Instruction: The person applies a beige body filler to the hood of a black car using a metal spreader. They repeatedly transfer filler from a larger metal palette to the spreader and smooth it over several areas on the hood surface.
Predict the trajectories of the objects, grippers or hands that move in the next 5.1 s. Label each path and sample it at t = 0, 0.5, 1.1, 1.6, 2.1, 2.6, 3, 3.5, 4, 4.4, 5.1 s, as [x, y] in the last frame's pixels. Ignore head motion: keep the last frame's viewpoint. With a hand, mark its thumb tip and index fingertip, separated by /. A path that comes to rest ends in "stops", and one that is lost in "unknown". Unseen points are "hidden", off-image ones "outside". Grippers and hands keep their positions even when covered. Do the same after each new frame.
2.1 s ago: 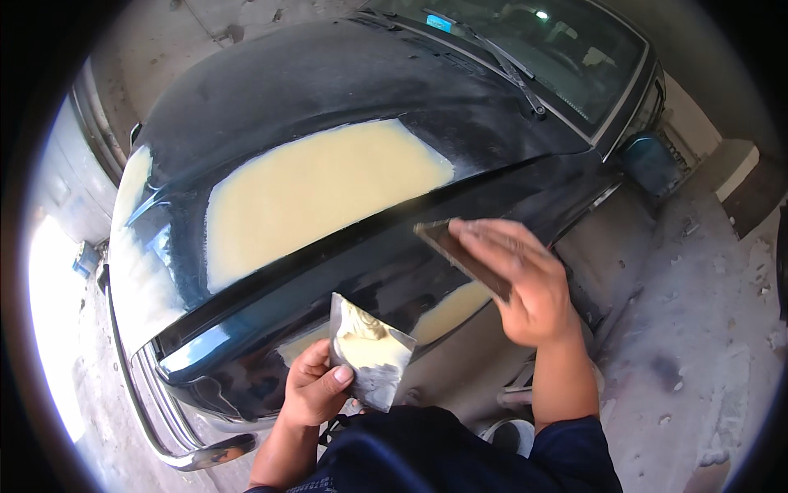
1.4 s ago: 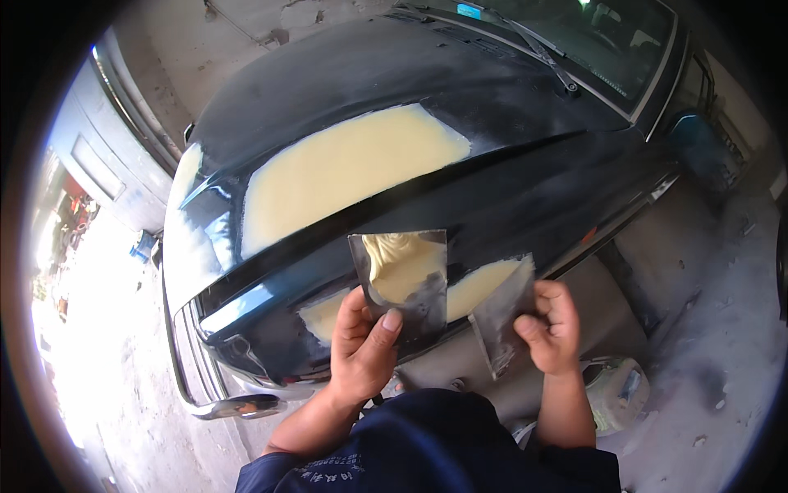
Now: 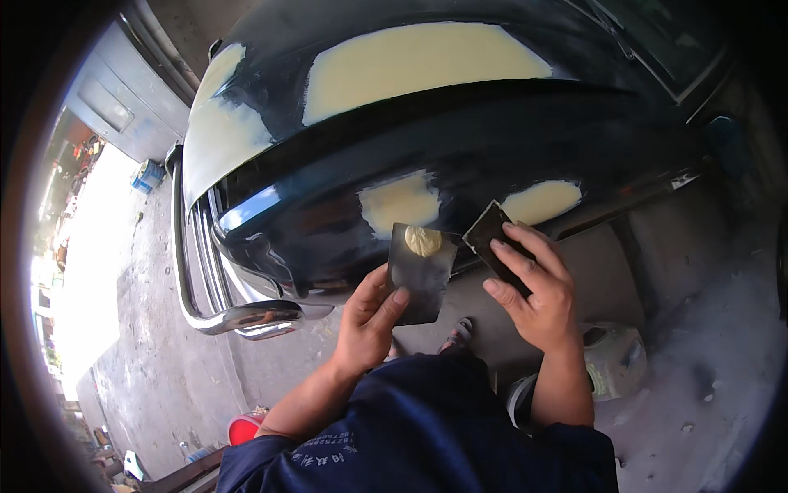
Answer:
large metal filler palette: [420, 272] [313, 272] [311, 311] [311, 308] [312, 306] [311, 290] [288, 272] [293, 280] [295, 286] [294, 287] [387, 273]
small metal spreader: [499, 246] [447, 258] [411, 214] [422, 214] [408, 210] [382, 260] [385, 264] [395, 237] [414, 219] [426, 229] [444, 325]
left hand: [405, 296]/[407, 263] [309, 306]/[296, 274] [302, 331]/[296, 299] [302, 327]/[298, 294] [302, 323]/[298, 292] [300, 308]/[297, 277] [281, 297]/[272, 260] [283, 304]/[274, 272] [289, 309]/[280, 276] [289, 310]/[280, 276] [377, 297]/[369, 260]
right hand: [485, 285]/[491, 249] [441, 283]/[445, 250] [403, 244]/[401, 210] [411, 242]/[413, 209] [397, 241]/[397, 208] [382, 299]/[380, 259] [393, 295]/[389, 261] [390, 270]/[383, 232] [408, 249]/[418, 207] [421, 255]/[434, 215] [450, 353]/[444, 312]

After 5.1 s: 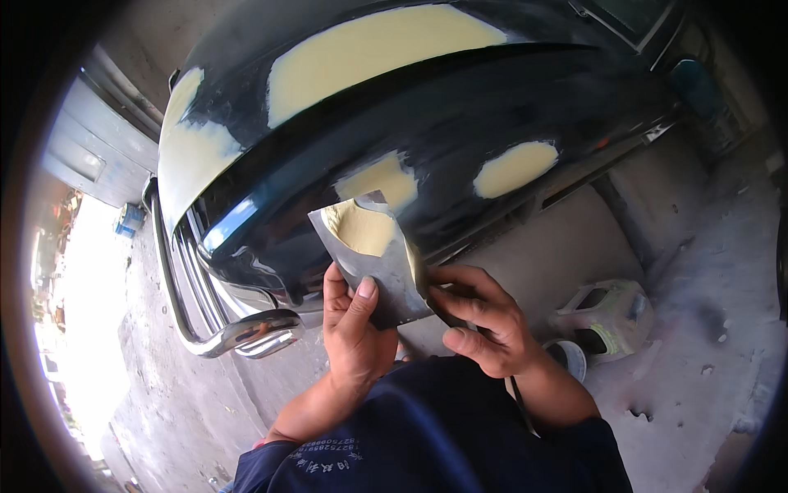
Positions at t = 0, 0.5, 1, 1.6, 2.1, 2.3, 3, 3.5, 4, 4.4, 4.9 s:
large metal filler palette: [373, 259] [608, 200] [677, 213] [660, 187] [671, 160] [671, 154] [604, 199] [588, 203] stops
small metal spreader: [440, 299] [631, 276] [667, 239] [685, 185] [682, 163] [671, 165] [628, 130] [623, 129] [632, 124] [620, 132] [629, 123]
left hand: [367, 284]/[353, 249] [608, 227]/[595, 191] [666, 226]/[676, 211] [654, 178]/[657, 172] [670, 166]/[669, 156] [669, 157]/[671, 148] [605, 202]/[603, 190] [588, 204]/[585, 192] [596, 203]/[594, 191] stops
right hand: [452, 327]/[437, 286] [640, 284]/[628, 257] [672, 239]/[671, 226] [688, 204]/[687, 184] [681, 175]/[684, 164] [672, 179]/[674, 168] [627, 134]/[628, 129] [619, 134]/[624, 128] [628, 131]/[632, 125] [616, 140]/[622, 131] [624, 132]/[631, 124]

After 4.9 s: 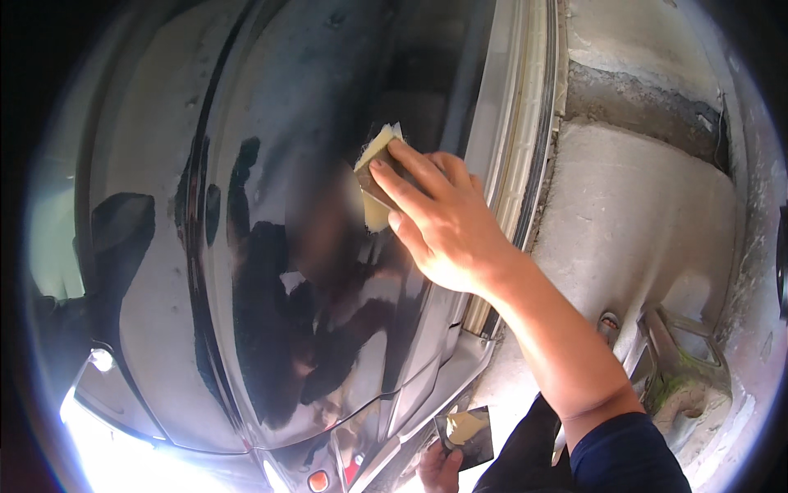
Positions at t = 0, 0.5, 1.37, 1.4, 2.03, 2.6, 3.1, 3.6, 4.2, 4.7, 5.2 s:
large metal filler palette: [465, 438] [465, 433] [455, 437] [454, 436] [432, 434] [328, 351] [302, 397] [310, 404] [322, 416] [325, 418] [332, 410]
small metal spreader: [383, 175] [391, 152] [395, 185] [393, 192] [376, 175] [394, 378] [390, 142] [391, 243] [403, 198] [413, 197] [403, 230]
left hand: [453, 455]/[445, 437] [453, 453]/[445, 432] [443, 453]/[435, 432] [442, 453]/[434, 432] [424, 450]/[417, 429] [336, 395]/[305, 352] [298, 432]/[261, 391] [311, 436]/[274, 398] [321, 449]/[289, 413] [325, 451]/[288, 415] [330, 445]/[295, 411]
right hand: [403, 220]/[384, 174] [411, 199]/[401, 156] [399, 215]/[405, 175] [397, 228]/[401, 186] [391, 206]/[387, 164] [447, 426]/[411, 377] [408, 195]/[396, 143] [395, 286]/[394, 238] [412, 234]/[407, 187] [416, 248]/[406, 201] [414, 271]/[393, 238]

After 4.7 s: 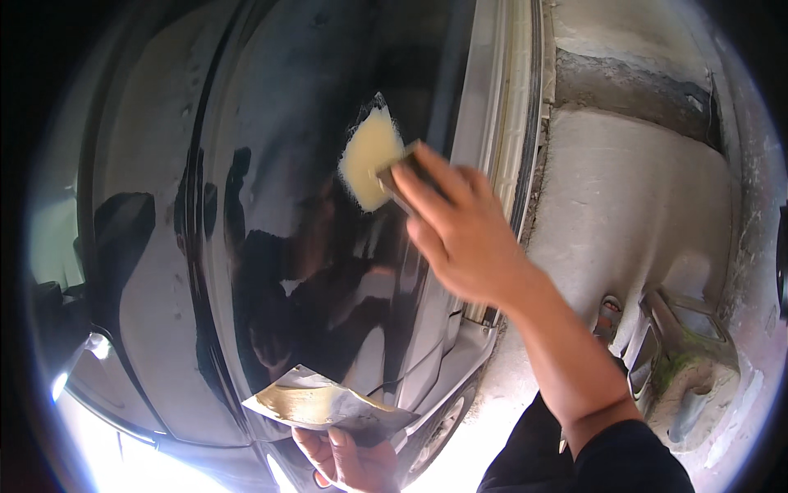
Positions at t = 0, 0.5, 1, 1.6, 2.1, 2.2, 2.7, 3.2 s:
large metal filler palette: [326, 405] [334, 397] [329, 409] [347, 377] [349, 450] [350, 479] outside outside
small metal spreader: [405, 176] [398, 212] [386, 165] [389, 393] [508, 423] [505, 491] outside outside
left hand: [327, 439]/[289, 405] [332, 433]/[296, 401] [329, 442]/[297, 410] [349, 413]/[319, 378] [338, 476]/[319, 430] outside/[328, 456] outside outside
right hand: [410, 226]/[399, 180] [410, 252]/[388, 220] [394, 200]/[389, 155] [447, 436]/[406, 395] [533, 447]/[490, 410] outside/[486, 478] outside outside

